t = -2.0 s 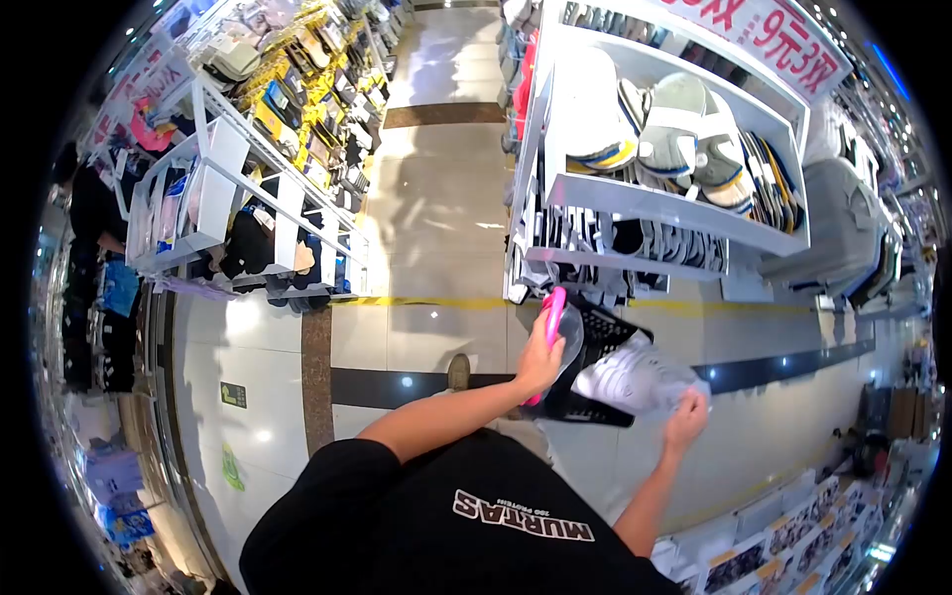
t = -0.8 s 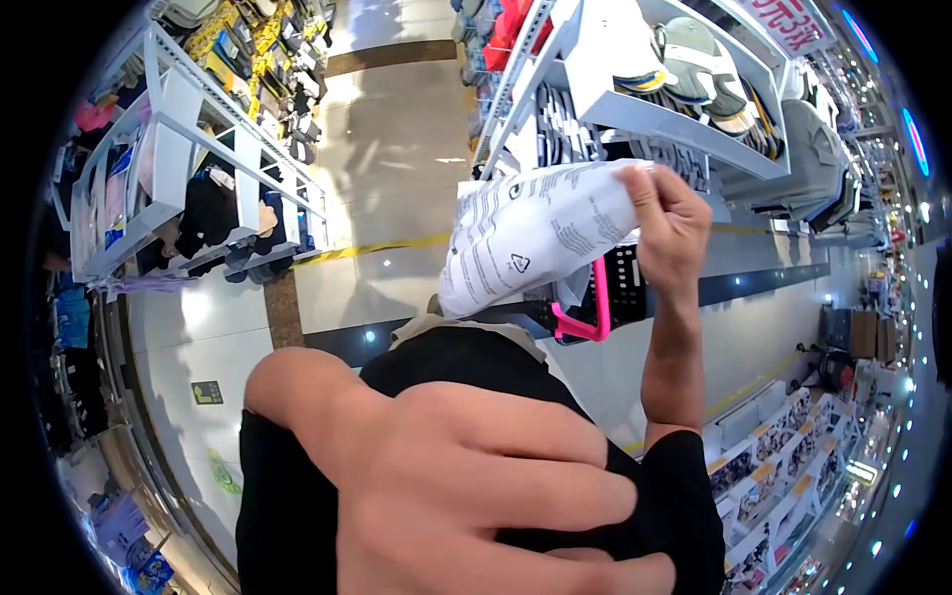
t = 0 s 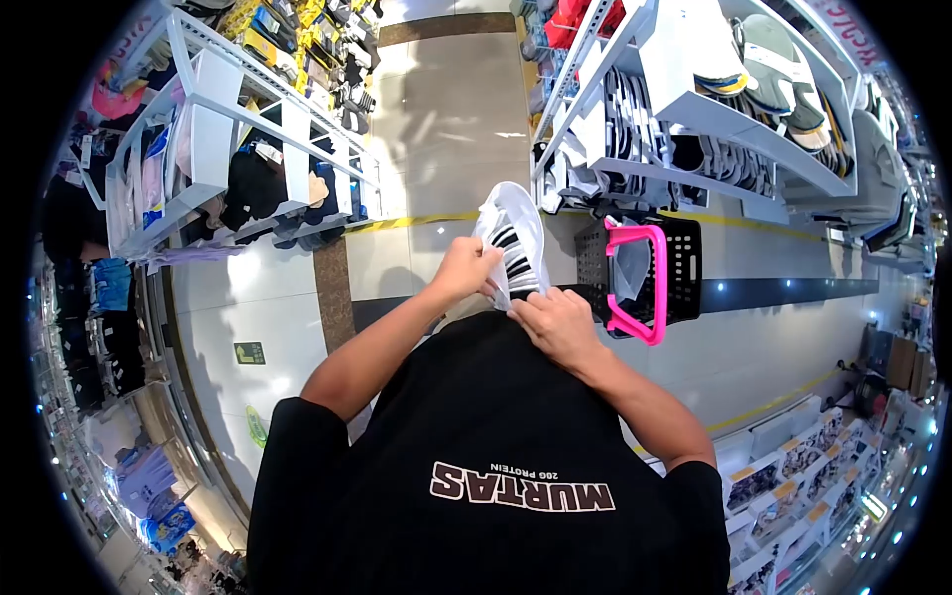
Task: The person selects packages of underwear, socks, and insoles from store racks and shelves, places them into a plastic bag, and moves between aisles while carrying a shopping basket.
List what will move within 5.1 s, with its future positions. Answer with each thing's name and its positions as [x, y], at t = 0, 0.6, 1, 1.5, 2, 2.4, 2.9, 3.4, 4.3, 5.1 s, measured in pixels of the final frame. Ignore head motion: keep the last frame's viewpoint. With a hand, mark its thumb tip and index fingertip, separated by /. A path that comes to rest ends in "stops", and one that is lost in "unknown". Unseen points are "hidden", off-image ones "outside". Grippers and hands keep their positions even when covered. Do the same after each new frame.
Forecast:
translucent white plastic bag: [510, 242] [520, 227] [534, 262] [532, 265] [520, 224] [542, 208] [561, 211] [592, 213] [603, 229] [570, 212]
black and white sock pack: hidden hidden [556, 271] [574, 243] [692, 189] [715, 157] [708, 156] hidden hidden hidden
black and white sock pack: hidden hidden hidden hidden hidden hidden hidden hidden [579, 233] [629, 218]
left hand: [502, 257]/[500, 265] [523, 232]/[517, 263] [550, 263]/[537, 287] [522, 227]/[519, 256] [489, 203]/[495, 230] [492, 188]/[507, 200] [517, 191]/[529, 203] [568, 190]/[573, 205] [587, 211]/[588, 228] [550, 192]/[554, 208]
right hand: [514, 314]/[525, 312] [544, 266]/[542, 255] [552, 249]/[552, 247] [617, 274]/[608, 252] [724, 227]/[718, 224] [721, 151]/[725, 151] [708, 154]/[710, 141] [612, 198]/[603, 191] [563, 239]/[563, 224] [663, 245]/[659, 231]

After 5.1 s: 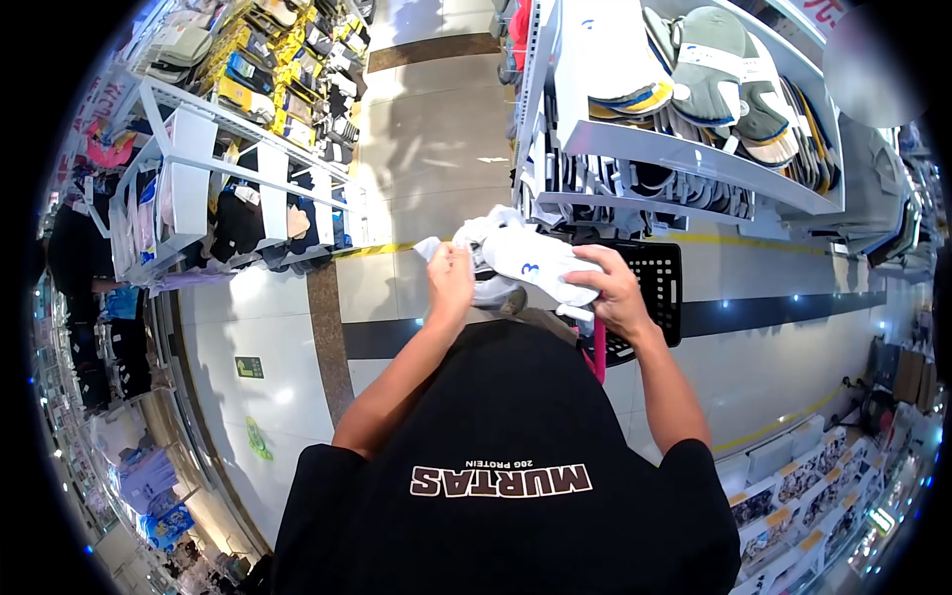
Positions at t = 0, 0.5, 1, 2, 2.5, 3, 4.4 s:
translucent white plastic bag: [483, 260] [483, 259] [495, 272] [536, 292] [509, 271] [490, 247] [530, 277]
black and white sock pack: [538, 265] [669, 180] hidden hidden hidden hidden hidden
black and white sock pack: hidden hidden hidden [532, 261] [520, 253] [603, 198] hidden
left hand: [461, 242]/[467, 257] [444, 242]/[455, 254] [471, 258]/[477, 274] [521, 263]/[520, 282] [494, 241]/[496, 258] [462, 235]/[468, 252] [515, 260]/[517, 278]
right hand: [581, 290]/[570, 277] [678, 181]/[677, 164] [591, 213]/[580, 209] [514, 267]/[522, 264] [522, 272]/[527, 246] [619, 246]/[646, 200] [519, 261]/[523, 255]

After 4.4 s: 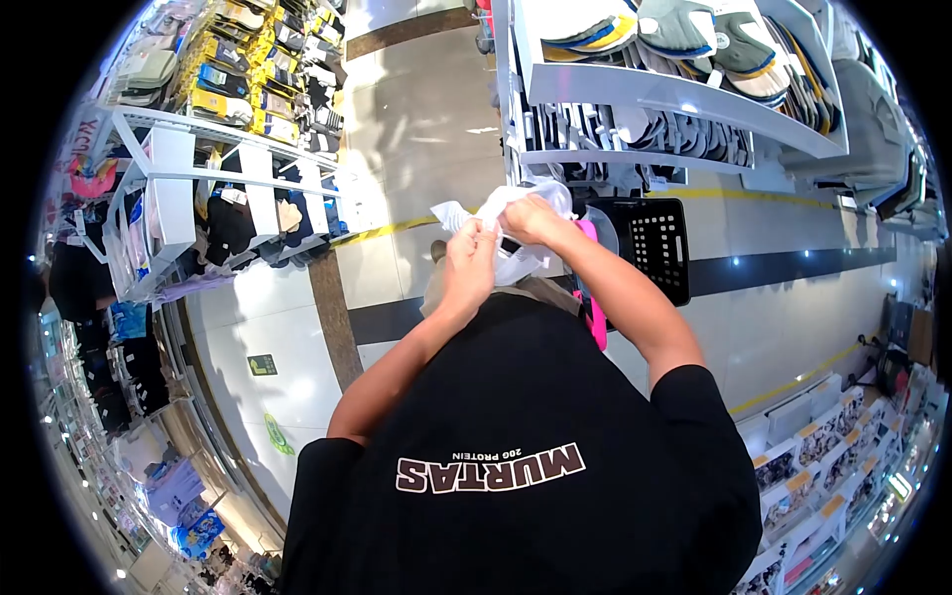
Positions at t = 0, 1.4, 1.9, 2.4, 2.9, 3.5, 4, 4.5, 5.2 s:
translucent white plastic bag: [510, 238] [502, 242] [484, 232] [468, 222] [477, 223] [502, 234] [499, 245] [501, 253] [477, 247]
black and white sock pack: hidden [505, 217] [532, 212] [634, 119] hidden hidden hidden hidden hidden
black and white sock pack: hidden hidden hidden hidden hidden hidden hidden [512, 242] [488, 223]
left hand: [492, 222]/[497, 241] [467, 218]/[477, 235] [432, 206]/[445, 220] [417, 212]/[432, 225] [433, 216]/[446, 228] [476, 228]/[484, 244] [479, 229]/[486, 243] [475, 227]/[484, 243] [442, 217]/[455, 232]
right hand: [504, 224]/[508, 218] [497, 223]/[497, 207] [591, 231]/[569, 200] [635, 125]/[626, 103] [586, 159]/[575, 145] [489, 218]/[500, 212] [492, 227]/[513, 213] [478, 241]/[492, 230] [485, 222]/[489, 209]

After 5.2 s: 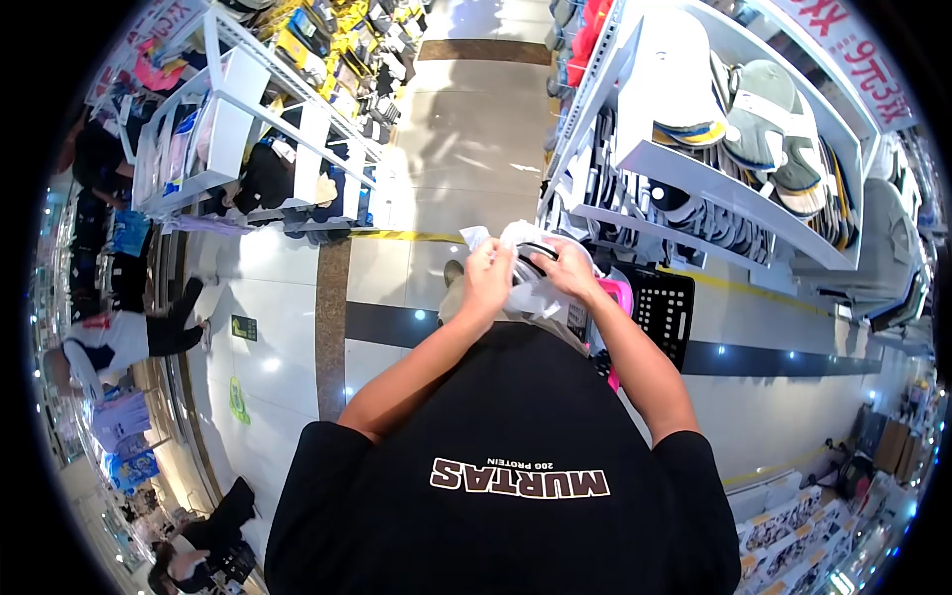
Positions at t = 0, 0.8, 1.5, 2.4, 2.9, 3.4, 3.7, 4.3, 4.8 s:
translucent white plastic bag: [531, 278] [520, 257] [526, 262] [471, 259] [394, 300] [421, 228] [429, 224] [487, 230] [532, 245]
black and white sock pack: [535, 259] [670, 216] hidden hidden hidden hidden hidden hidden hidden
black and white sock pack: hidden hidden hidden hidden hidden [447, 213] [505, 197] [662, 202] hidden
left hand: [508, 241]/[514, 259] [477, 225]/[488, 236] [501, 236]/[508, 250] [499, 253]/[501, 255] [412, 254]/[422, 268] [396, 210]/[409, 221] [399, 195]/[411, 207] [448, 195]/[457, 212] [493, 218]/[501, 235]
right hand: [534, 257]/[538, 246] [677, 242]/[670, 214] [588, 235]/[580, 226] [496, 274]/[500, 263] [451, 282]/[449, 269] [457, 218]/[466, 198] [553, 204]/[552, 201] [675, 226]/[669, 190] [605, 208]/[600, 198]

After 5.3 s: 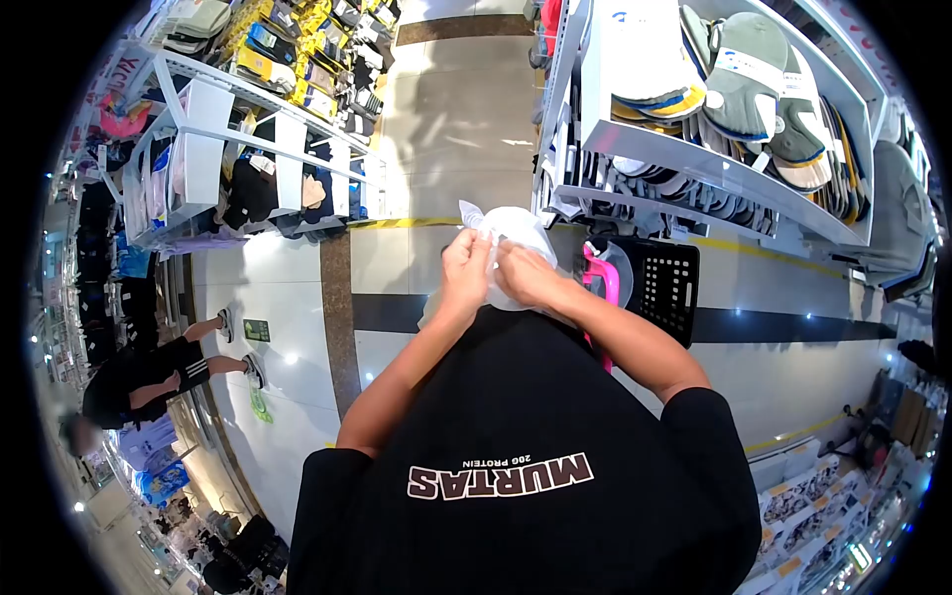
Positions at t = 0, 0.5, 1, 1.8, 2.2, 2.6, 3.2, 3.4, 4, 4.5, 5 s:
translucent white plastic bag: [509, 245] [544, 260] [546, 270] [531, 261] [532, 273] [526, 270] [558, 281] [574, 286] [530, 251] [522, 256] [492, 247]
black and white sock pack: hidden hidden hidden [628, 231] [758, 219] [714, 197] hidden hidden hidden hidden hidden
black and white sock pack: hidden hidden hidden hidden hidden hidden hidden hidden [529, 252] [580, 266] [684, 243]
left hand: [484, 229]/[494, 244] [508, 239]/[515, 257] [528, 254]/[532, 269] [486, 227]/[494, 244] [488, 237]/[494, 253] [477, 238]/[486, 251] [537, 256]/[541, 273] [551, 266]/[557, 282] [503, 235]/[509, 250] [483, 222]/[490, 237] [445, 221]/[455, 236]
right hand: [504, 267]/[501, 257] [542, 243]/[549, 223] [546, 254]/[552, 249] [681, 244]/[679, 232] [760, 218]/[764, 215] [709, 199]/[715, 179] [523, 264]/[526, 258] [525, 265]/[530, 257] [530, 256]/[543, 231] [618, 286]/[598, 270] [694, 281]/[694, 250]

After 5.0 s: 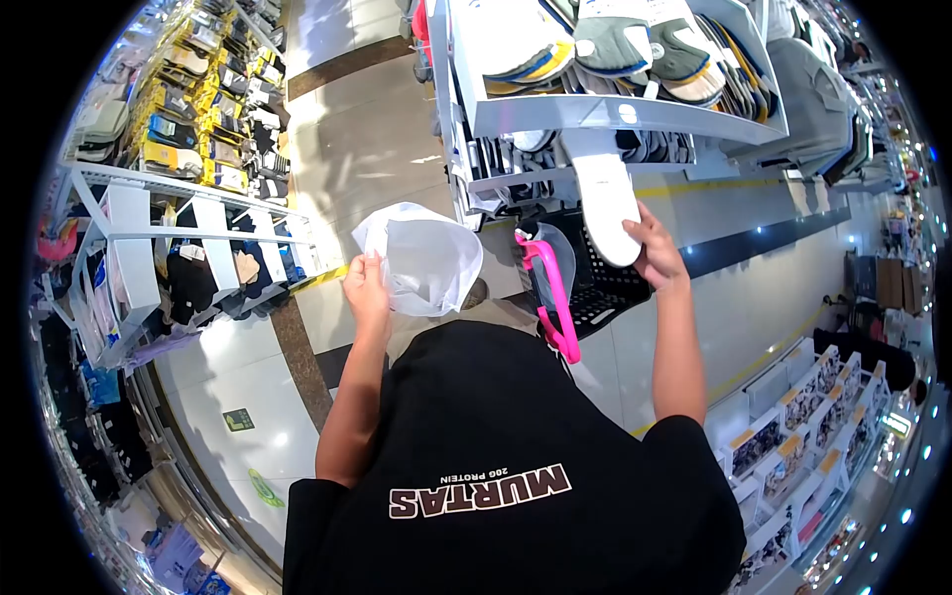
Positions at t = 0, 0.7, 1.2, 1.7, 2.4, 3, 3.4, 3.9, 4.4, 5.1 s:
translucent white plastic bag: [421, 260] [455, 265] [449, 238] [473, 266] [441, 257] [559, 279] [623, 331] [710, 462] [589, 378] [469, 380]
black shopping basket with pink handle: [588, 280] [588, 280] [588, 280] [588, 280] [588, 280] [588, 280] [588, 280] [596, 318] [545, 376] [452, 450]
black and white sock pack: [602, 193] [572, 244] [522, 272] [529, 216] [631, 149] hidden hidden hidden hidden hidden
left hand: [369, 250]/[382, 261] [448, 251]/[439, 229] [503, 269]/[520, 278] [472, 253]/[480, 252] [411, 270]/[415, 267] [568, 361]/[573, 351] [578, 362]/[593, 330] [545, 324]/[564, 313] [492, 416]/[504, 410] [487, 508]/[480, 500]
right hand: [624, 225]/[615, 197] [622, 239]/[617, 229] [554, 238]/[545, 219] [560, 255]/[548, 244] [633, 142]/[644, 140] [625, 342]/[589, 289] [669, 408]/[672, 390] [696, 508]/[701, 495] [612, 400]/[613, 392] [505, 407]/[514, 392]

